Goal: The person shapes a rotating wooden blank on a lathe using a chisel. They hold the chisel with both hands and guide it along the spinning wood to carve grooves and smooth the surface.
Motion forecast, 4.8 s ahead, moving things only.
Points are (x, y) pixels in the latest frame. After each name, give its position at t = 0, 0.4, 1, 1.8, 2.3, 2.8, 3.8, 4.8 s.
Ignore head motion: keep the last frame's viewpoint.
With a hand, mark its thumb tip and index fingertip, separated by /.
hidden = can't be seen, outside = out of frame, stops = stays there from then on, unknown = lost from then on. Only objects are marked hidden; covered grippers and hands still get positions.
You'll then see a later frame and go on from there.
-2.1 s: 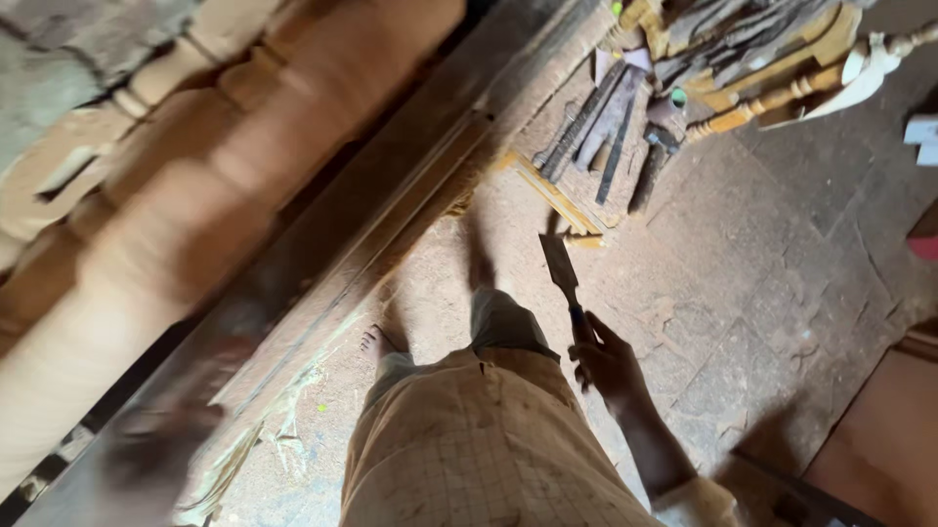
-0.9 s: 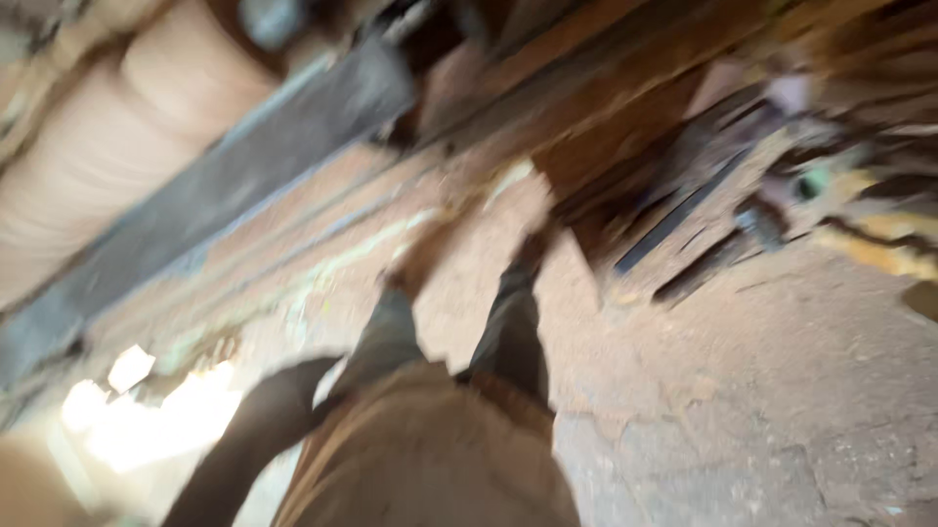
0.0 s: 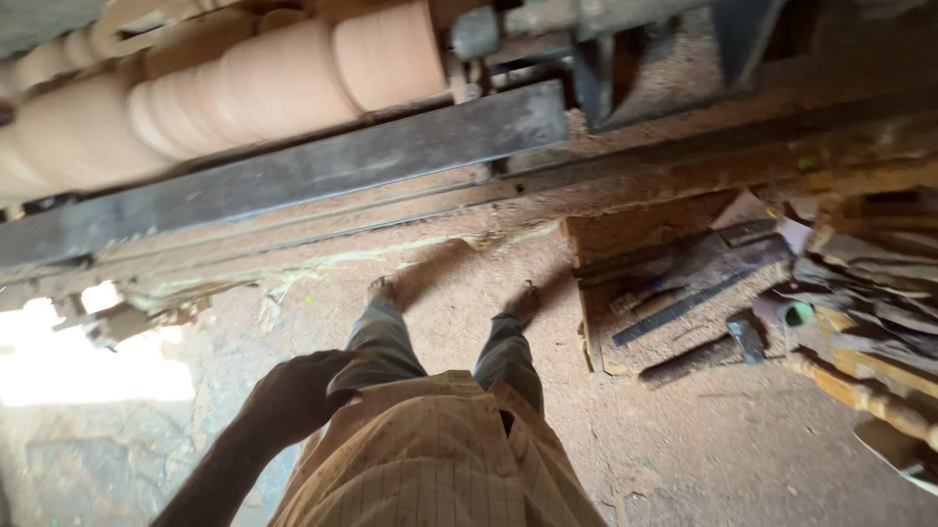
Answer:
long dark pointed turning chisel: (680, 306) hidden hidden (640, 354) (494, 306) (413, 316) (302, 331) (197, 345)
left hand: (359, 397)/(359, 350) (327, 412)/(325, 368) (286, 431)/(290, 379) (307, 433)/(304, 384) (267, 338)/(259, 301) (207, 300)/(231, 282) (62, 340)/(89, 332) (104, 297)/(97, 281)
right hand: (694, 327)/(701, 329) (738, 364)/(742, 364) (633, 310)/(669, 315) (617, 340)/(599, 354) (473, 412)/(468, 428) (402, 414)/(411, 413) (338, 391)/(347, 399) (126, 449)/(157, 391)

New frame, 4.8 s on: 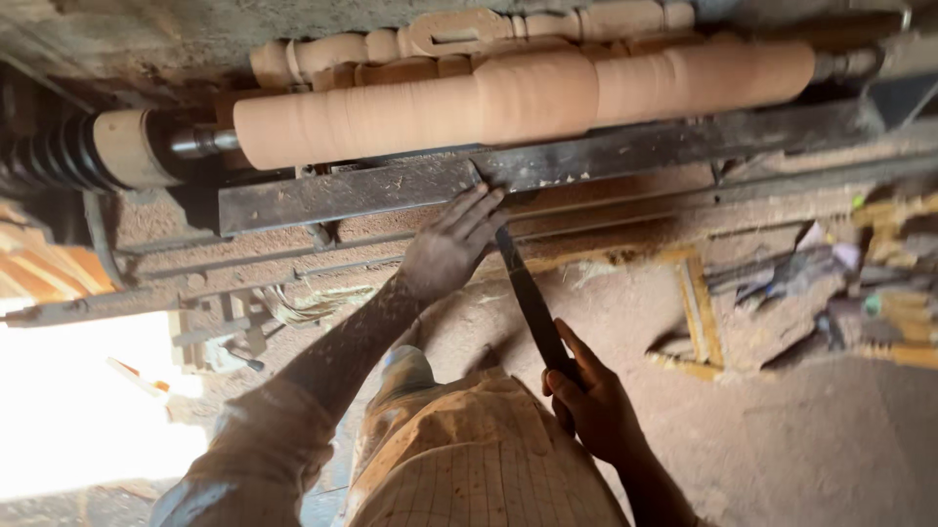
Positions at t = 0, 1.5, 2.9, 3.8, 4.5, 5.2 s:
long dark pointed turning chisel: (531, 300) (512, 278) (504, 267) (483, 269) (484, 271) (470, 274)
left hand: (477, 239)/(505, 214) (494, 202)/(500, 186) (482, 193)/(493, 176) (466, 192)/(485, 173) (482, 199)/(490, 170) (467, 196)/(476, 173)
right hand: (551, 378)/(560, 324) (518, 344)/(544, 302) (504, 346)/(534, 296) (473, 351)/(511, 298) (471, 349)/(512, 306) (455, 345)/(498, 292)

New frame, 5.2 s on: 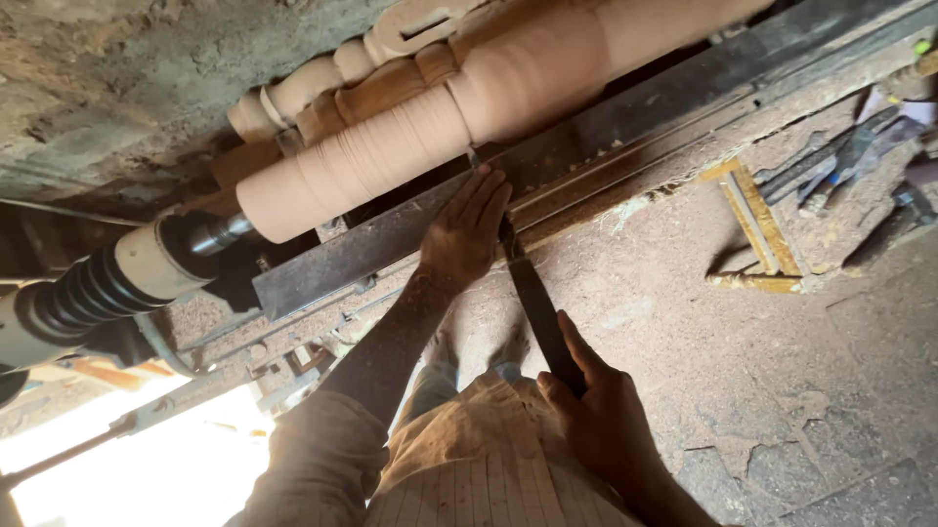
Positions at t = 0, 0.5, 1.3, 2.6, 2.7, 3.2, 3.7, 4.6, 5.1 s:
long dark pointed turning chisel: (531, 293) (515, 291) (503, 287) (513, 282) (516, 279) (542, 291) (540, 276) (536, 276) (527, 273)
left hand: (501, 210)/(504, 184) (494, 210)/(497, 183) (499, 201)/(500, 169) (502, 192)/(502, 152) (502, 195)/(503, 155) (471, 210)/(500, 178) (464, 215)/(488, 179) (469, 203)/(486, 185) (463, 210)/(484, 187)
right hand: (540, 374)/(565, 304) (513, 375)/(547, 312) (497, 368)/(533, 307) (514, 358)/(541, 289) (521, 358)/(547, 287) (566, 376)/(576, 306) (564, 360)/(567, 285) (569, 361)/(575, 290) (560, 363)/(567, 290)

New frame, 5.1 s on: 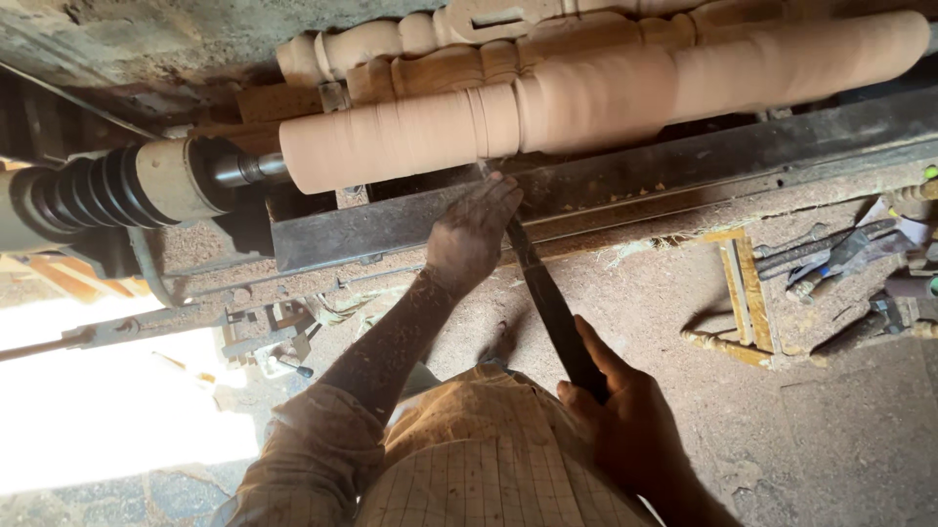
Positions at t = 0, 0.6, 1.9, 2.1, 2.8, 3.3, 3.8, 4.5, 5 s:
long dark pointed turning chisel: (542, 290) (540, 293) (540, 292) (530, 291) (535, 295) (552, 286) (560, 280) (511, 295) (495, 299)
right hand: (559, 388)/(579, 316) (554, 385)/(574, 319) (553, 386)/(575, 320) (541, 391)/(568, 326) (541, 386)/(569, 324) (564, 377)/(591, 317) (583, 365)/(598, 302) (511, 391)/(544, 327) (481, 387)/(527, 329)

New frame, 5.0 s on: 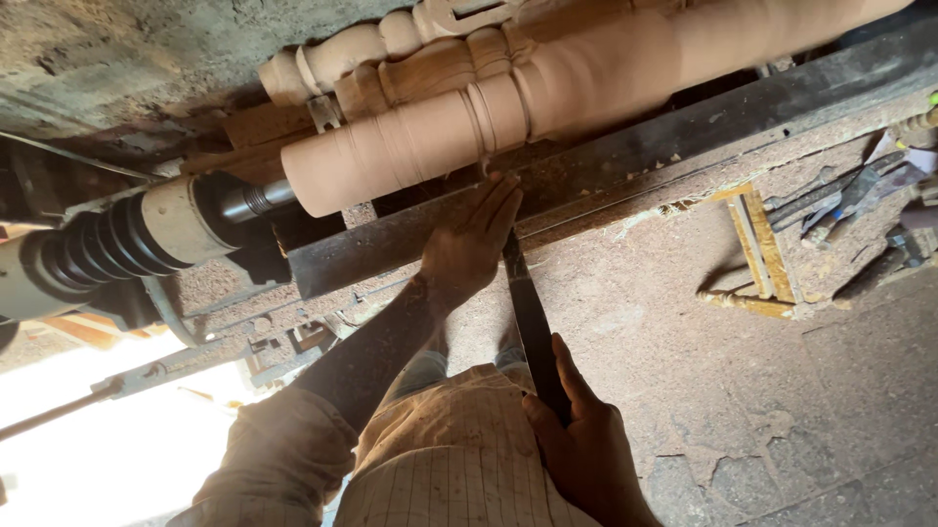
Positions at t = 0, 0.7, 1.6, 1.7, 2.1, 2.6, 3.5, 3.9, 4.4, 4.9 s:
long dark pointed turning chisel: (525, 302) (521, 303) (579, 284) (608, 268) (612, 249) (607, 240) (563, 288) (568, 290) (554, 296) (553, 293)
left hand: (495, 220)/(515, 192) (495, 228)/(512, 193) (546, 216)/(551, 188) (555, 203)/(558, 179) (553, 200)/(549, 164) (543, 197)/(536, 165) (541, 205)/(551, 175) (541, 218)/(558, 184) (555, 220)/(554, 184) (529, 227)/(551, 182)
right hand: (527, 395)/(563, 327) (521, 402)/(559, 342) (605, 376)/(615, 306) (646, 353)/(650, 291) (666, 319)/(662, 265) (665, 307)/(658, 250) (569, 376)/(598, 323) (575, 386)/(604, 329) (555, 391)/(589, 342) (555, 388)/(590, 336)

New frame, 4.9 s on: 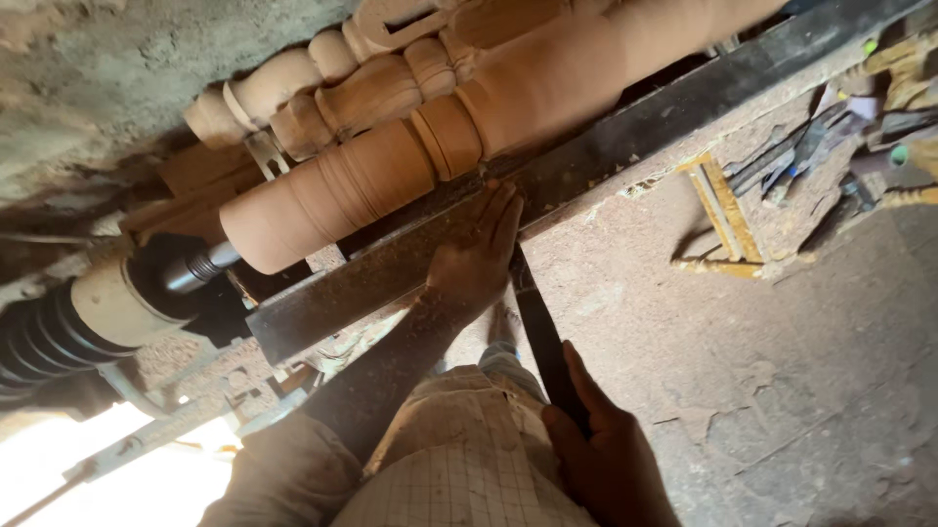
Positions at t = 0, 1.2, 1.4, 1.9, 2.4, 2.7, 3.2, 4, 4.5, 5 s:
long dark pointed turning chisel: (532, 310) (605, 259) (598, 246) (605, 244) (607, 237) (574, 260) (556, 277) (586, 256) (607, 228) (597, 230)
left hand: (497, 244)/(513, 197) (538, 194)/(538, 166) (526, 195)/(536, 165) (510, 199)/(534, 159) (502, 195)/(522, 148) (497, 198)/(512, 159) (503, 202)/(517, 163) (513, 197)/(520, 163) (509, 188)/(517, 157) (510, 189)/(504, 157)
right hand: (549, 411)/(575, 347) (659, 329)/(646, 269) (660, 315)/(642, 255) (668, 309)/(647, 247) (662, 304)/(641, 242) (624, 346)/(610, 273) (582, 365)/(590, 294) (632, 327)/(623, 260) (678, 280)/(638, 225) (666, 279)/(627, 225)

